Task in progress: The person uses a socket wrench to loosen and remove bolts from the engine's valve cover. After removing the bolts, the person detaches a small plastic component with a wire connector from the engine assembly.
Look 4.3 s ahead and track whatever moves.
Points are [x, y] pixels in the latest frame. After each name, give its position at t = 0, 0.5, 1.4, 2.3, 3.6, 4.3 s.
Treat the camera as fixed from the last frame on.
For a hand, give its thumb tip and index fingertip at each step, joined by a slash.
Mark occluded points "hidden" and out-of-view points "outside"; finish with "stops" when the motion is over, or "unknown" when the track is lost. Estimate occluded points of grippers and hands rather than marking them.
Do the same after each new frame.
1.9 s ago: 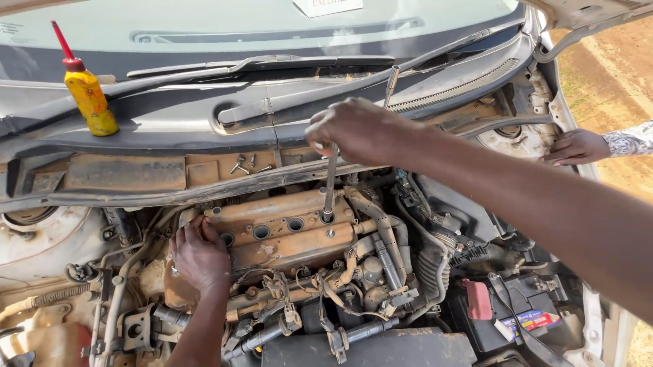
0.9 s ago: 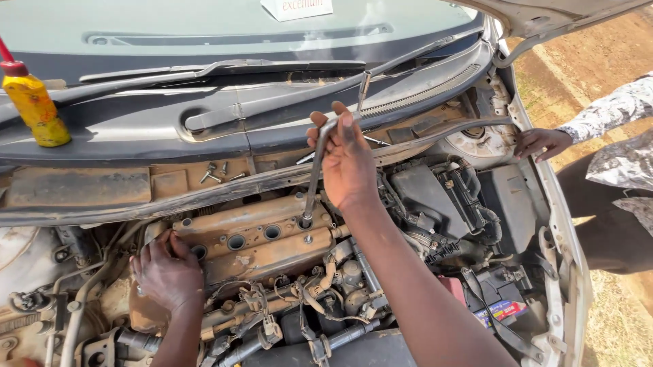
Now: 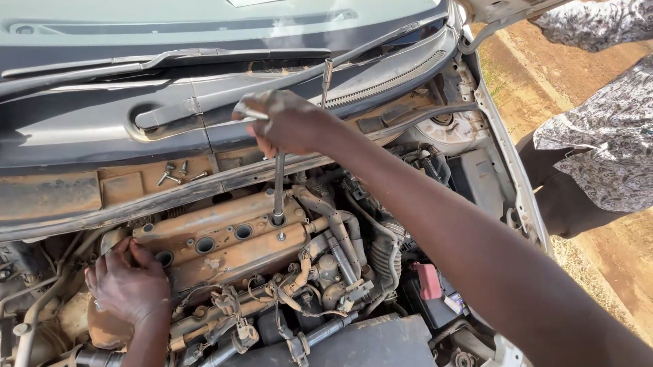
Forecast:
L-shaped metal socket wrench: [280, 173] [291, 156] [276, 169] [264, 164] [259, 173] [267, 171]
right hand: [262, 123]/[247, 109] [283, 118]/[292, 112] [276, 138]/[278, 149] [261, 93]/[253, 93] [268, 131]/[276, 123] [290, 110]/[283, 105]

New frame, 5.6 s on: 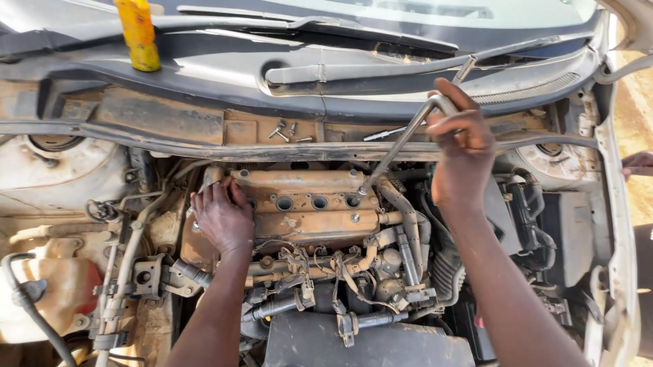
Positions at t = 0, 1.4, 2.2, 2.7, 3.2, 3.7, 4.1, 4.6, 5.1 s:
L-shaped metal socket wrench: [399, 143] [381, 140] [383, 148] [386, 143] [384, 140] [389, 137] [395, 156] [389, 145] [399, 138]
right hand: [429, 112]/[424, 126] [402, 71]/[377, 78] [380, 93]/[362, 82] [395, 69]/[379, 79] [414, 71]/[396, 64] [426, 67]/[407, 68] [411, 114]/[407, 99] [365, 74]/[366, 87] [441, 69]/[411, 67]

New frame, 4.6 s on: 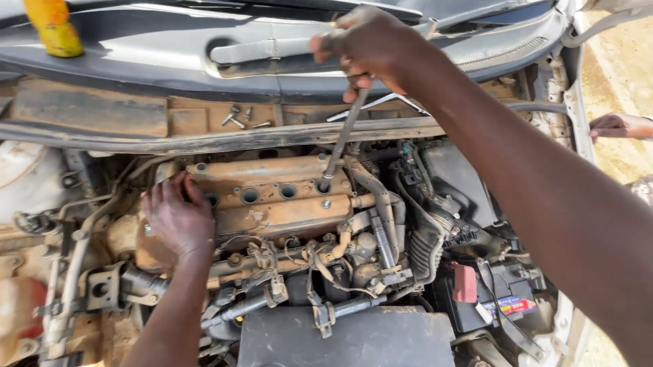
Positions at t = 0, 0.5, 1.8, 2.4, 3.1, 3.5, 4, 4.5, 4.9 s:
L-shaped metal socket wrench: [347, 125] [354, 116] [344, 109] [363, 112] [360, 99] [352, 92] [345, 112] [342, 110] [338, 116]
left hand: [184, 176]/[175, 179] [180, 175]/[177, 181] [180, 178]/[178, 177] [240, 163]/[237, 151] [365, 104]/[364, 120] [355, 132]/[347, 126] [359, 108]/[362, 83] [365, 102]/[358, 72] [372, 109]/[337, 93]
right hand: [311, 47]/[316, 62] [391, 34]/[360, 35] [394, 36]/[380, 31] [400, 54]/[380, 39] [414, 45]/[378, 56] [363, 37]/[339, 47] [333, 165]/[328, 148] [335, 167]/[326, 154] [330, 172]/[325, 165]

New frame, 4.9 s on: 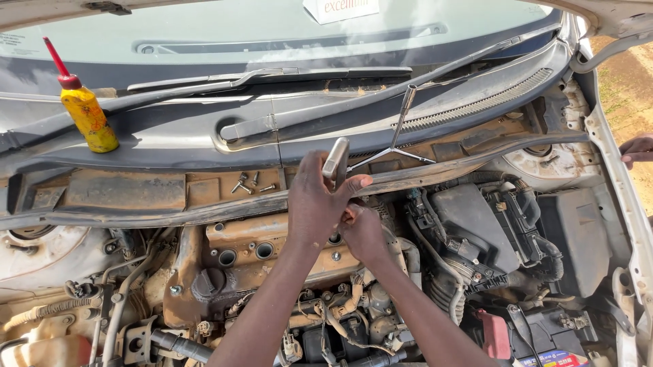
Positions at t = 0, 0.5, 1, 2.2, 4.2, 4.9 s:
L-shaped metal socket wrench: [340, 175] [343, 174] [341, 170] [362, 172] [460, 153] [460, 153]
black ignition coil with connector: hidden hidden hidden hidden [397, 304] [381, 297]
left hand: [363, 177]/[332, 163] [366, 177]/[339, 157] [360, 168]/[340, 155] [358, 225]/[347, 212] outside [384, 330]/[385, 350]
right hand: [341, 223]/[336, 217] [341, 225]/[333, 214] [343, 224]/[334, 213] [335, 220]/[334, 224] [405, 332]/[407, 320] [371, 288]/[379, 278]

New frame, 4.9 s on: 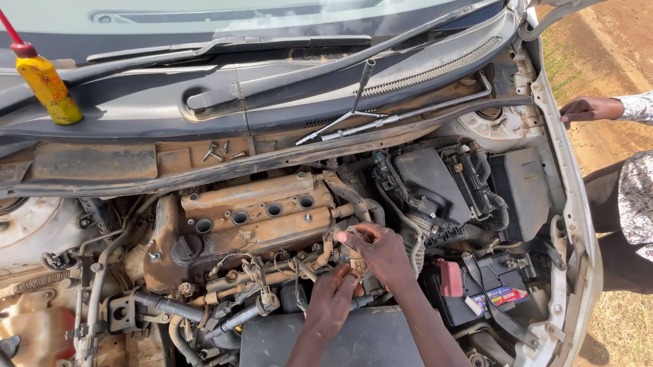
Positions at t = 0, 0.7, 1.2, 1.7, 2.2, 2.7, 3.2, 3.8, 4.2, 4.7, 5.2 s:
black ignition coil with connector: [350, 243] [356, 230] [344, 235] [347, 240] [358, 252] [306, 247] [297, 240] [288, 239] [287, 247] [320, 233] [341, 225]
left hand: [355, 272]/[356, 290] [357, 261]/[351, 274] [348, 270]/[340, 283] [346, 267]/[349, 279] [355, 275]/[361, 268] [328, 256]/[327, 215] [321, 238]/[318, 244] [308, 237]/[312, 246] [307, 245]/[307, 255] [341, 236]/[336, 239] [208, 321]/[187, 323]
right hand: [341, 235]/[350, 231] [350, 215]/[347, 219] [335, 221]/[347, 239] [337, 226]/[354, 216] [354, 241]/[343, 239] [329, 274]/[315, 233] [319, 275]/[296, 273] [304, 276]/[284, 268] [302, 286]/[285, 285] [323, 282]/[320, 246] [360, 254]/[365, 240]

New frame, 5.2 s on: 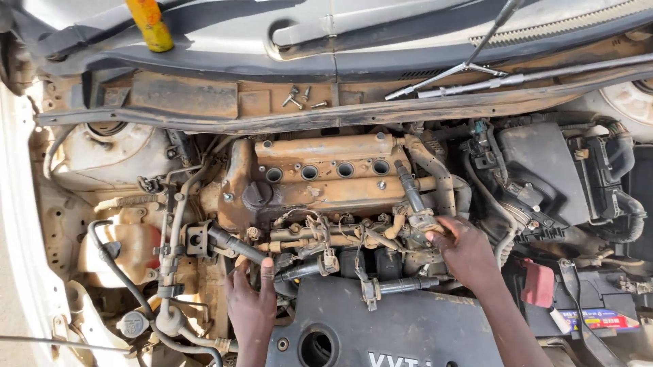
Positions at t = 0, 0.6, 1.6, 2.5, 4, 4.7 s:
black ignition coil with connector: [240, 248] [221, 246] [261, 202] [277, 187] [294, 199] [334, 183]
left hand: [268, 267]/[247, 263] [239, 248]/[227, 260] [285, 219]/[283, 207] [303, 197]/[296, 193] [318, 198]/[279, 222] [359, 184]/[328, 203]
right hand: [431, 233]/[438, 219] [292, 302]/[283, 294] [300, 243]/[291, 210] [303, 231]/[285, 226] [317, 240]/[300, 233] [340, 226]/[330, 223]

